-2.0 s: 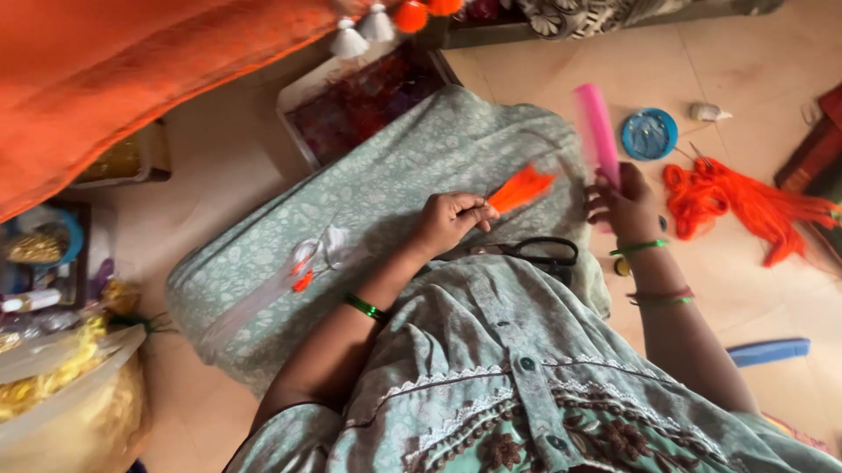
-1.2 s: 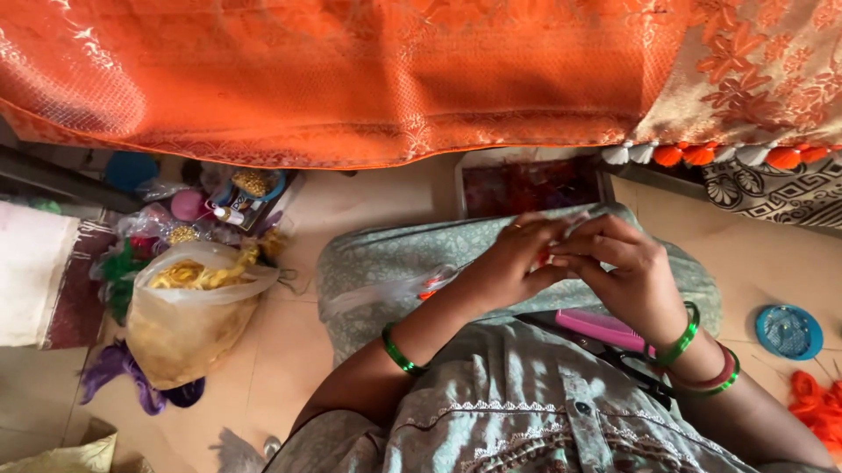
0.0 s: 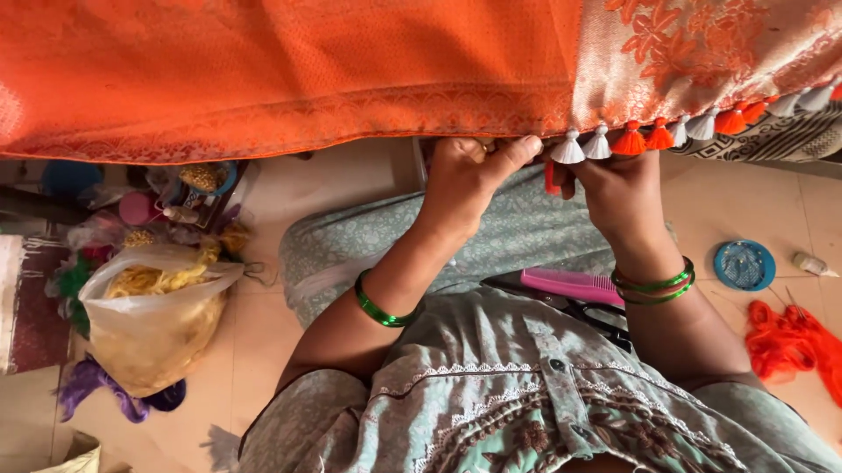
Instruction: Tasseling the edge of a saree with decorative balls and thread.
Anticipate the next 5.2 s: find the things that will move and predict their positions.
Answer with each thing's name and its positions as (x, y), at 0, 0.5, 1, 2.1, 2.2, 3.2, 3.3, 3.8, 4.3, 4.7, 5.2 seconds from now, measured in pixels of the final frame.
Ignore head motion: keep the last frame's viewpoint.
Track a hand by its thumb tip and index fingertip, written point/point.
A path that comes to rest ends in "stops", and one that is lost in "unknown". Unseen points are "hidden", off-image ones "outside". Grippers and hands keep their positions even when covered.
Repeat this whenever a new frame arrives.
small orange thread tassel: (551, 177) (536, 179) (517, 195) (538, 154) (540, 157) (543, 162) (539, 164) (548, 162) (536, 143) (546, 127) (615, 86)
thin metal crochet hook: hidden hidden (547, 122) (585, 112) (604, 110) (622, 100) (616, 102) (633, 94) (636, 78) (652, 71) (710, 43)
left hand: (530, 143)/(533, 129) (534, 152)/(536, 136) (532, 138)/(552, 164) (537, 123)/(560, 136) (538, 124)/(561, 127) (544, 118)/(556, 120) (541, 120)/(558, 119) (547, 125)/(573, 123) (499, 197)/(494, 177) (540, 102)/(560, 99) (544, 118)/(559, 121)
right hand: (558, 149)/(556, 145) (558, 150)/(559, 140) (548, 150)/(547, 131) (583, 119)/(597, 128) (597, 108)/(616, 113) (631, 85)/(643, 90) (623, 94)/(631, 101) (631, 81)/(640, 89) (619, 68)/(645, 68) (628, 62)/(653, 73) (748, 27)/(710, 38)

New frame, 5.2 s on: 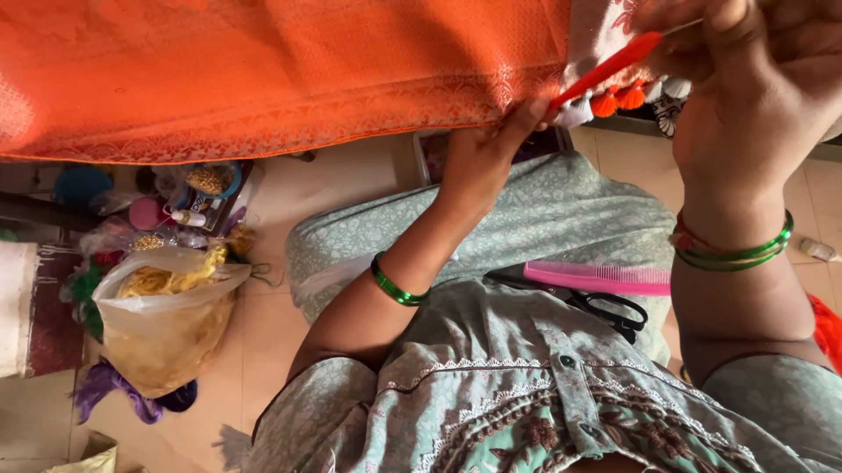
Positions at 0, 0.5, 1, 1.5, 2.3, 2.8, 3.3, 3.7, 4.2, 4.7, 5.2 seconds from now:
pink plastic comb: (599, 279) (599, 279) (599, 279) (599, 279) (599, 279) (549, 255) (624, 111) (639, 97) (633, 144) (634, 126) (637, 141)
small orange thread tassel: (605, 71) (537, 160) (524, 136) (525, 154) (524, 146) (514, 140) (511, 142) (500, 156) (516, 144) (518, 130) (524, 134)
thin metal crochet hook: (697, 21) (589, 210) hidden hidden hidden hidden hidden hidden hidden hidden hidden
left hand: (537, 108)/(553, 110) (535, 131)/(546, 124) (518, 134)/(533, 139) (534, 116)/(538, 127) (534, 121)/(536, 111) (524, 104)/(529, 113) (527, 97)/(531, 110) (518, 91)/(525, 99) (523, 100)/(532, 118) (534, 105)/(541, 126) (528, 99)/(535, 115)
right hand: (735, 2)/(698, 16) (590, 210)/(568, 196) (542, 104)/(524, 105) (539, 136)/(533, 127) (567, 241)/(559, 223) (569, 266)/(552, 252) (568, 138)/(548, 119) (561, 149)/(544, 135) (549, 149)/(549, 150) (556, 148)/(565, 134) (584, 170)/(575, 172)

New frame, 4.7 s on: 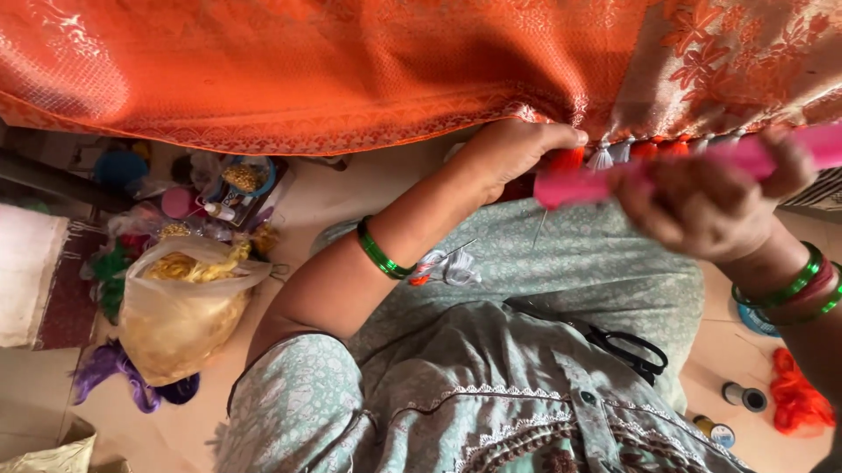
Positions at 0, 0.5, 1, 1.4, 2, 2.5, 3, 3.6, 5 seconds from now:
pink plastic comb: (691, 168) (682, 183) (561, 286) stops
small orange thread tassel: (563, 160) (567, 165) (573, 164) (580, 169) (574, 166) (582, 177) stops
left hand: (582, 138)/(585, 159) (576, 132)/(579, 148) (572, 169)/(585, 167) (567, 171)/(575, 160) (576, 175)/(581, 169) (584, 160)/(593, 159) (584, 161)/(590, 153) (578, 155)/(587, 141) (571, 152)/(582, 156)
right hand: (603, 181)/(617, 168) (623, 206)/(616, 207) (581, 255)/(594, 210) (595, 152)/(589, 140) (592, 139)/(587, 123) (596, 172)/(602, 151) (598, 157)/(581, 157) (764, 94)/(750, 116) (707, 203)/(689, 201)

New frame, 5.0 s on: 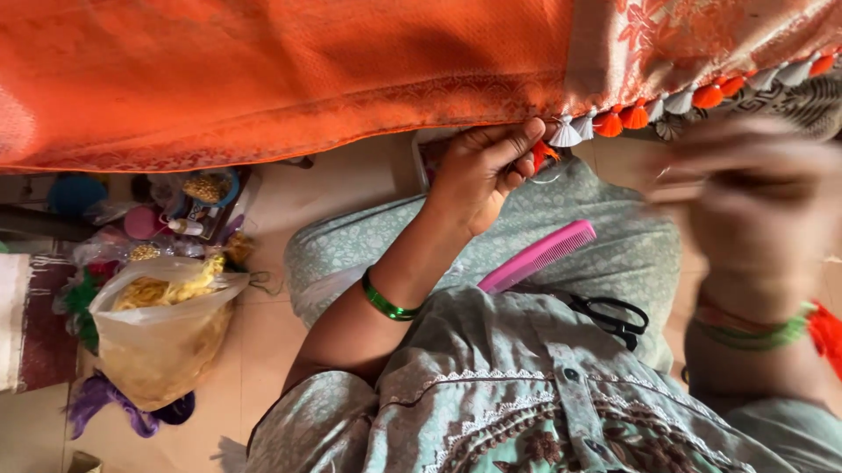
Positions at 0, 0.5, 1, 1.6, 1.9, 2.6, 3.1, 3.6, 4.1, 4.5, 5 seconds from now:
small orange thread tassel: (542, 154) (541, 153) (525, 151) (525, 161) (525, 143) (524, 143) (483, 157) (491, 141) (527, 131) (517, 145) (526, 126)
left hand: (530, 128)/(542, 132) (529, 129)/(543, 131) (530, 132)/(535, 137) (531, 145)/(541, 148) (519, 139)/(529, 135) (525, 141)/(531, 138) (523, 142)/(520, 138) (519, 131)/(517, 131) (526, 140)/(516, 130) (506, 127)/(501, 141) (524, 140)/(515, 140)
right hand: (665, 170)/(646, 171) (571, 220)/(566, 168) (548, 189)/(547, 180) (546, 135)/(507, 118) (521, 120)/(491, 107) (545, 151)/(546, 135) (542, 137)/(529, 137) (528, 95)/(534, 91) (548, 126)/(543, 117) (540, 124)/(536, 120) (539, 127)/(541, 123)

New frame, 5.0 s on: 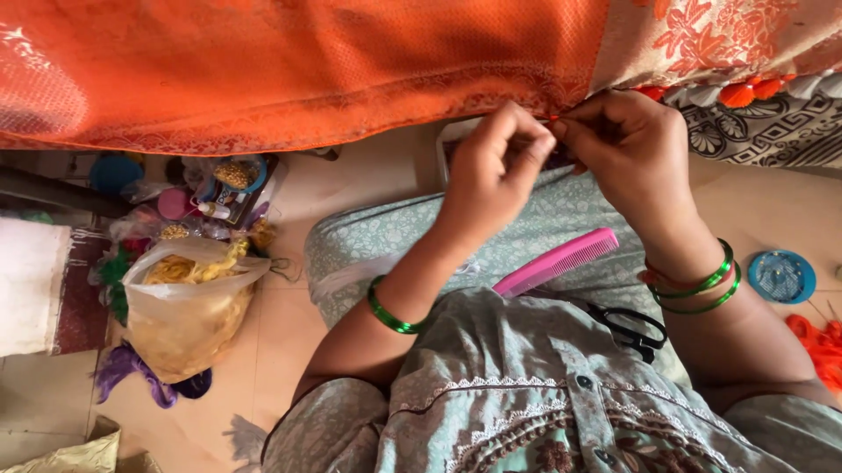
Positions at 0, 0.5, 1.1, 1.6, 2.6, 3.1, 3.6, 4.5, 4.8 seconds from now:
small orange thread tassel: (553, 125) (546, 129) (543, 159) (552, 161) (547, 149) (545, 145) (548, 121) (537, 162) (520, 145)
left hand: (550, 138)/(540, 138) (555, 146)/(557, 136) (544, 139)/(537, 141) (547, 158)/(544, 156) (524, 131)/(549, 106) (524, 130)/(528, 124) (541, 123)/(540, 124) (529, 137)/(522, 135) (536, 140)/(529, 129)
right hand: (565, 126)/(567, 121) (586, 147)/(577, 141) (568, 140)/(544, 127) (572, 130)/(570, 125) (577, 140)/(583, 139) (591, 143)/(564, 136) (579, 134)/(571, 125) (558, 136)/(541, 123) (567, 126)/(569, 120)

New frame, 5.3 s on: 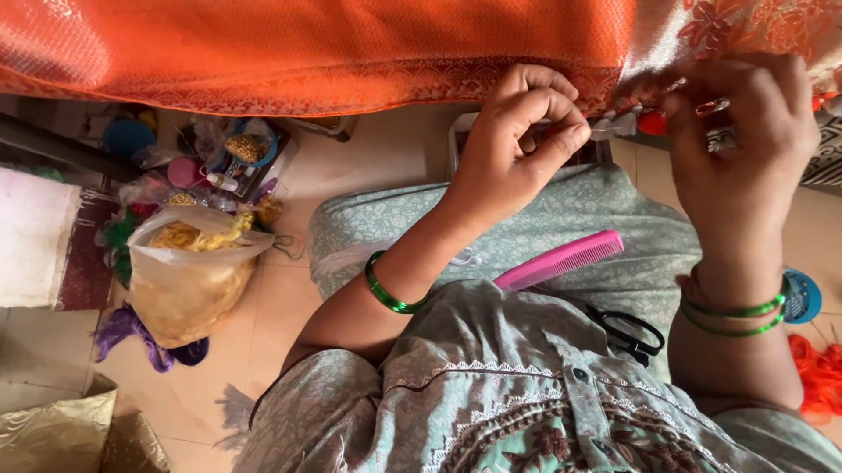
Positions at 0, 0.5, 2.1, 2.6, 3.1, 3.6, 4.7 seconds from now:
small orange thread tassel: (555, 129) (567, 146) (568, 103) (562, 105) (559, 96) (546, 93) (553, 118)
black-handled scissors: (609, 323) (609, 323) (609, 323) (605, 323) (674, 311) (662, 222) (697, 213)
left hand: (584, 133)/(577, 133) (572, 127)/(553, 124) (567, 126)/(566, 126) (560, 131)/(560, 130) (560, 117)/(549, 118) (522, 109)/(513, 116) (562, 95)/(568, 86)
right hand: (692, 119)/(692, 100) (636, 124)/(628, 120) unknown

